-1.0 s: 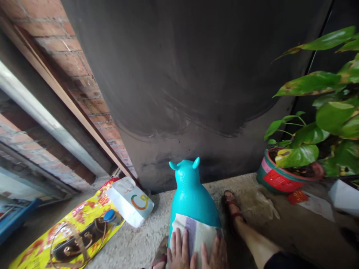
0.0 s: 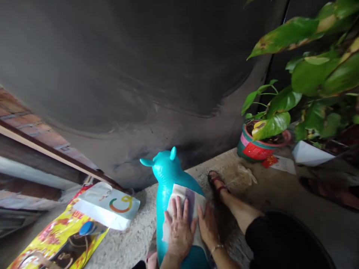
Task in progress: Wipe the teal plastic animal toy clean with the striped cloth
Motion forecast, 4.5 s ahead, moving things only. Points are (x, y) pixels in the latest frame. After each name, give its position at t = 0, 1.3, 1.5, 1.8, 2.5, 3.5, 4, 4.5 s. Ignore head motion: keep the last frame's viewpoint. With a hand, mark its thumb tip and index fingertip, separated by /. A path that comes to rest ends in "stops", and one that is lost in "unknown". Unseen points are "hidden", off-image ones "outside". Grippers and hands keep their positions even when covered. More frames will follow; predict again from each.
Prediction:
white and purple striped cloth: (186, 213) (186, 215) (184, 219) (183, 226) (176, 200) (181, 214) (185, 222) (180, 221)
left hand: (190, 218)/(187, 201) (196, 227)/(190, 211) (192, 240)/(180, 219) (190, 251)/(172, 226) (185, 218)/(163, 197) unknown
right hand: (195, 209)/(200, 204) (196, 206)/(194, 198) (192, 214)/(195, 203) (188, 220)/(196, 205) (177, 189)/(185, 177) unknown

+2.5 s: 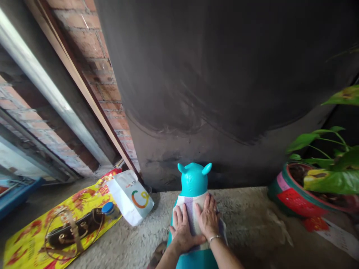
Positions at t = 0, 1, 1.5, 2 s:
white and purple striped cloth: (195, 217) (198, 236) (201, 248) (197, 244)

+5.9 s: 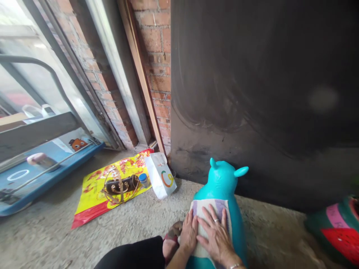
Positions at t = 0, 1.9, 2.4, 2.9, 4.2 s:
white and purple striped cloth: (209, 224) (212, 222) (214, 222) (215, 229) (214, 214)
left hand: (194, 220)/(193, 211) (204, 220)/(197, 208) (204, 224)/(197, 210) (213, 230)/(205, 213) (207, 213)/(201, 201)
right hand: (197, 237)/(195, 217) (213, 219)/(225, 210) (213, 227)/(231, 220) (220, 234)/(235, 234) (220, 215)/(235, 209)

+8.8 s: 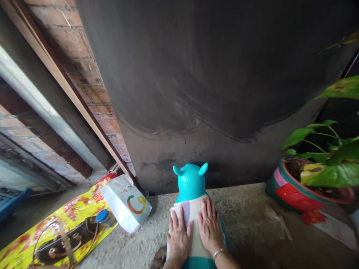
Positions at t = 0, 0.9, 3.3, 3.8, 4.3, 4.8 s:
white and purple striped cloth: (194, 224) (194, 234) (190, 249) (187, 245) (190, 259) (190, 247)
left hand: (188, 223)/(179, 210) (187, 240)/(178, 223) (179, 254)/(171, 241) (178, 257)/(171, 246) outside/(172, 254) (177, 253)/(171, 240)
right hand: (200, 216)/(202, 202) (196, 244)/(191, 228) (185, 268)/(180, 252) (185, 267)/(177, 250) outside (190, 260)/(183, 242)

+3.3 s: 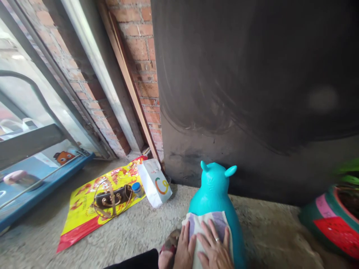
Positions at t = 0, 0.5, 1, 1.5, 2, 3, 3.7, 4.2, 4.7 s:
white and purple striped cloth: (205, 238) (204, 233) (204, 246) (206, 236) (210, 251) (212, 237) (216, 257) (220, 268) (219, 268)
left hand: (195, 237)/(188, 224) (194, 239)/(187, 229) (195, 255)/(188, 236) (194, 236)/(188, 224) (199, 258)/(191, 237) (198, 226)/(201, 209) (192, 250)/(195, 241) unknown
right hand: (200, 251)/(196, 236) (200, 250)/(195, 233) outside/(200, 253) (206, 246)/(201, 228) (211, 267)/(208, 252) (229, 224)/(223, 223) (241, 245)/(238, 251) (248, 249)/(244, 255) (251, 241)/(245, 246)

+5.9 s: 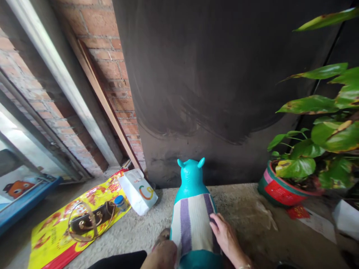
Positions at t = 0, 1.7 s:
white and purple striped cloth: (194, 224) (194, 213)
right hand: (212, 222)/(209, 218) (204, 201)/(207, 196)

